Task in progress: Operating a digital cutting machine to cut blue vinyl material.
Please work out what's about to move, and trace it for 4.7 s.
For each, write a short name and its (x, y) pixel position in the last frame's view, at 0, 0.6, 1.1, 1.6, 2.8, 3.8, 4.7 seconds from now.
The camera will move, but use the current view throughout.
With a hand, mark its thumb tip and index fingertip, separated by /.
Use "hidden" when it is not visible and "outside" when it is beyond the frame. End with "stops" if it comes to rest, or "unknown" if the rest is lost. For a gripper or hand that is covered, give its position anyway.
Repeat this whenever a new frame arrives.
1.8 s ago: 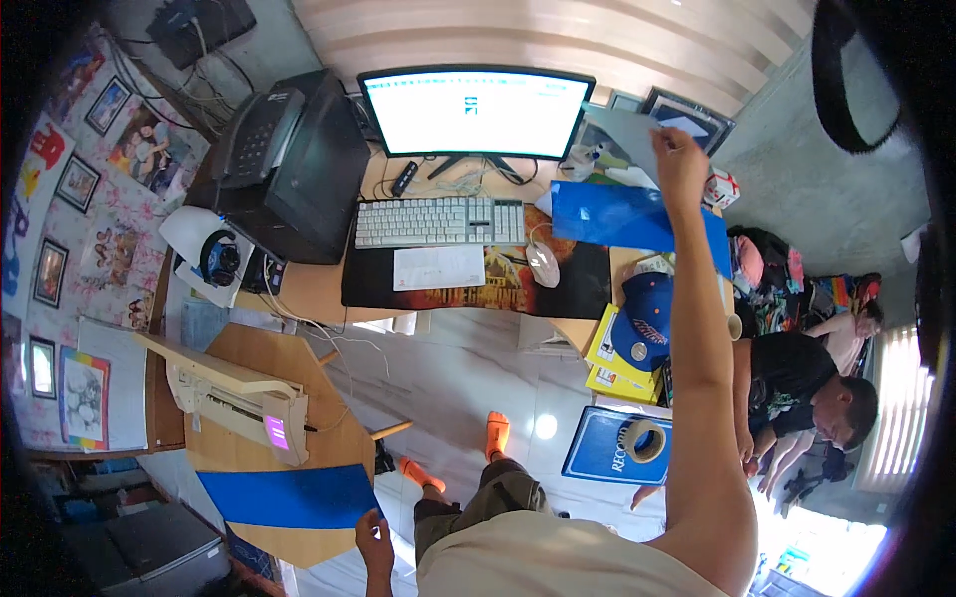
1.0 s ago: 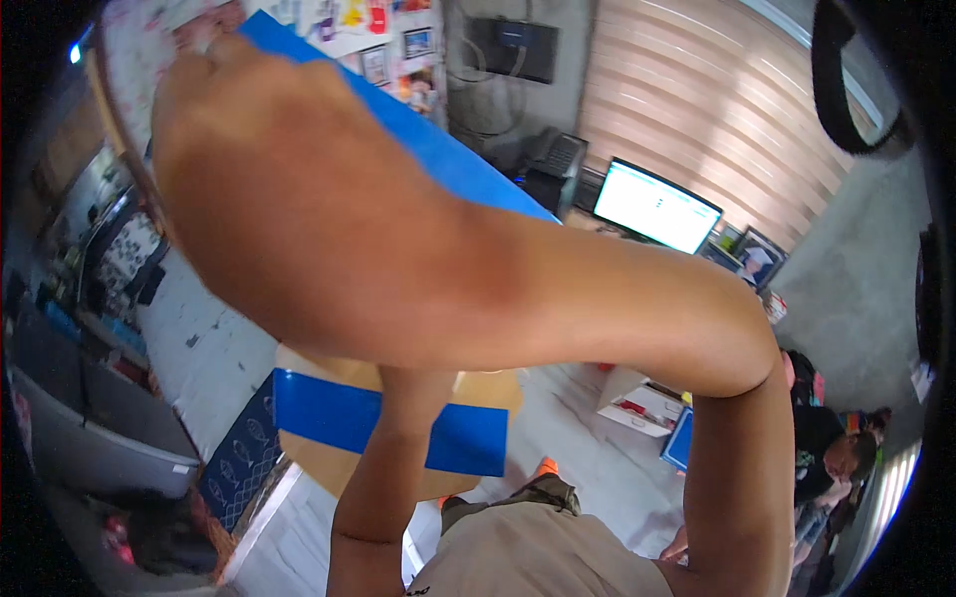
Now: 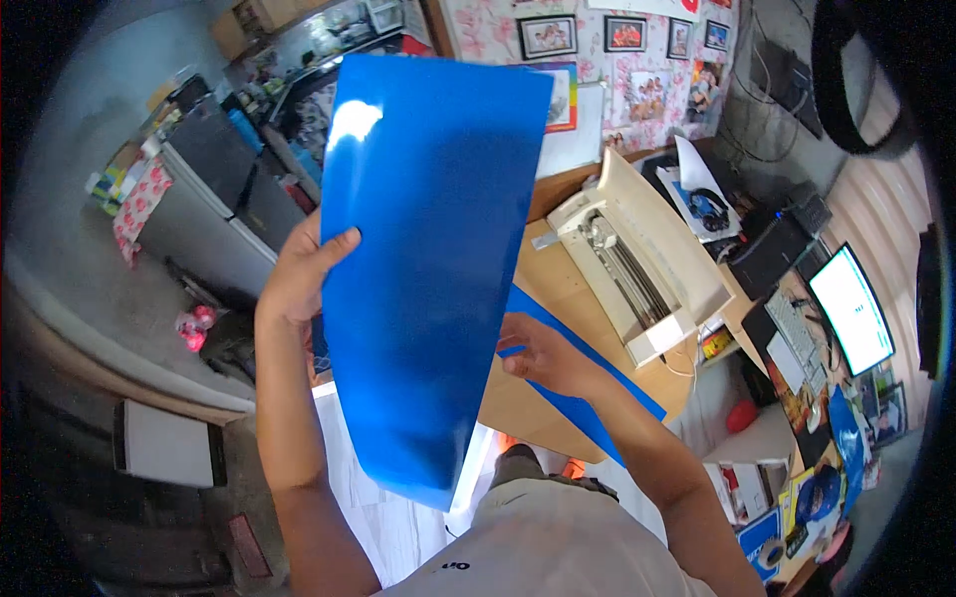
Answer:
wide blue vinyl sheet: (423, 269) (509, 309) (531, 317) (537, 312) (546, 300) (539, 297) (540, 293)
left hand: (353, 234)/(362, 210) (494, 288)/(500, 272) (526, 293)/(533, 278) (535, 287)/(540, 268) (578, 289)/(588, 265) (590, 292)/(593, 263) (593, 290)/(592, 260)
right hand: (496, 364)/(486, 324) (521, 347)/(514, 361) (556, 337)/(555, 347) (562, 331)/(558, 344) (583, 314)/(596, 292) (590, 315)/(604, 295) (589, 320)/(600, 301)

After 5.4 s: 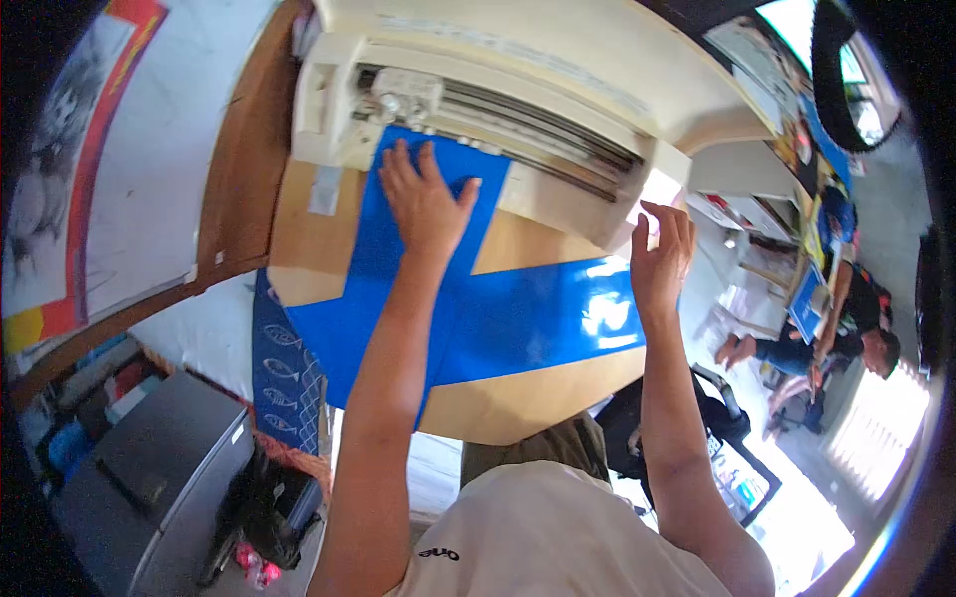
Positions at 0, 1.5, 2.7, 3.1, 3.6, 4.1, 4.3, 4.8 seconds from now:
right hand: (641, 221)/(644, 206) (639, 245)/(661, 209) (624, 249)/(639, 223) (624, 248)/(634, 223) (597, 241)/(601, 224) (615, 213)/(614, 206) (598, 211)/(600, 200) (483, 153)/(486, 140)

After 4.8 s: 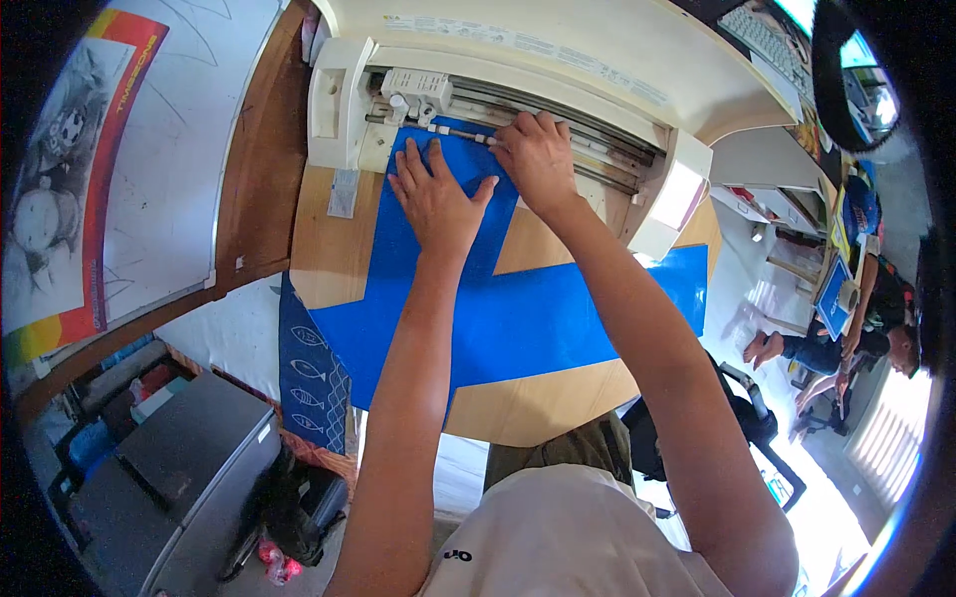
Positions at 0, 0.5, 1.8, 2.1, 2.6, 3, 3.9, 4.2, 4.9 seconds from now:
right hand: (497, 152)/(500, 138) (483, 149)/(484, 135) (518, 161)/(524, 143) (515, 156)/(521, 145) (618, 213)/(624, 193) (641, 202)/(640, 198) (600, 289)/(601, 271) (606, 295)/(607, 278) (618, 291)/(624, 269)

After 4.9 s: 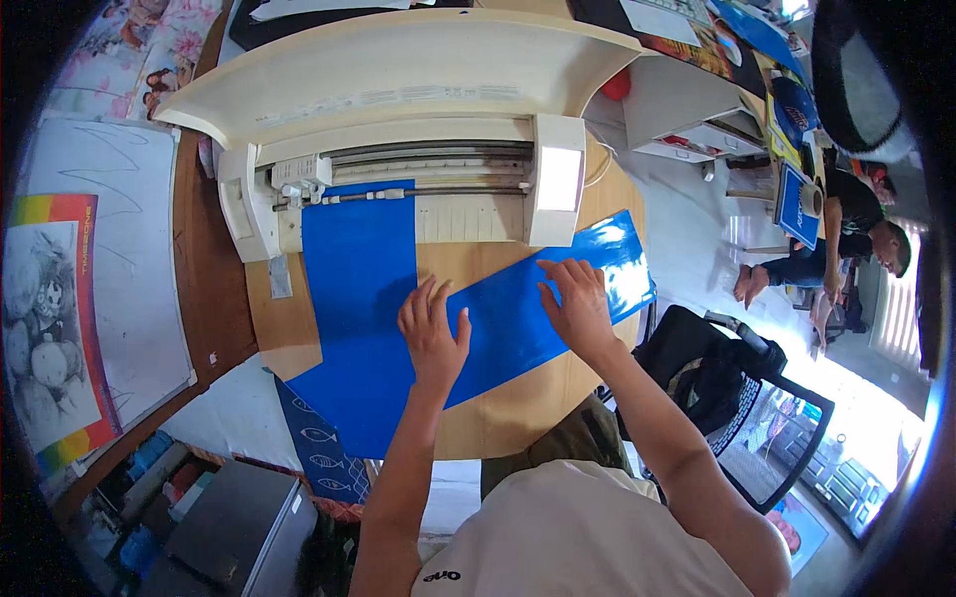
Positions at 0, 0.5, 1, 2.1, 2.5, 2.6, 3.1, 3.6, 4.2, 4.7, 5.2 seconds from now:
left hand: (462, 311)/(447, 284) (486, 362)/(476, 336) (472, 387)/(461, 364) (616, 346)/(610, 324) (616, 283)/(610, 258) (616, 269)/(609, 239) (590, 259)/(560, 226) (592, 257)/(558, 230) (593, 254)/(550, 232) stops
right hand: (545, 288)/(543, 265) (565, 231)/(567, 181) (597, 271)/(614, 227) (675, 258)/(680, 235) (709, 248)/(715, 229) (717, 220)/(723, 203) (717, 61)/(724, 42) (706, 58)/(710, 39) stops

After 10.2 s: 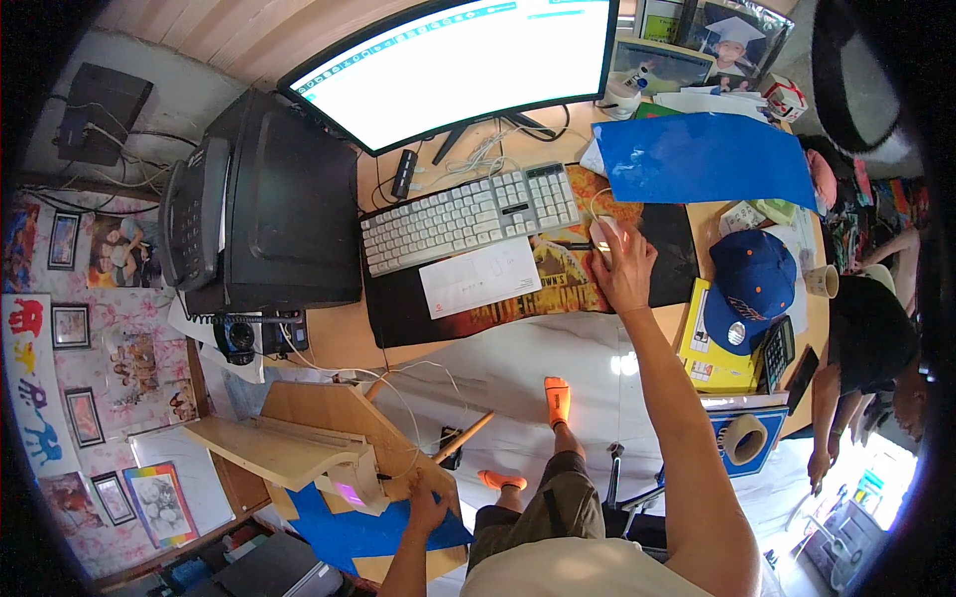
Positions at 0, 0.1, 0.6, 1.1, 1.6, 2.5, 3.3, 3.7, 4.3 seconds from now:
white light-up computer mouse: (606, 237) (606, 238) (606, 237) (609, 237) (602, 237) (601, 237) (601, 236) (602, 237) (624, 254)
right hand: (599, 256)/(604, 222) (598, 254)/(605, 220) (598, 254)/(606, 220) (600, 254)/(604, 222) (597, 256)/(599, 226) (596, 257)/(598, 225) (596, 256)/(596, 228) (596, 256)/(596, 227) (561, 246)/(562, 215)

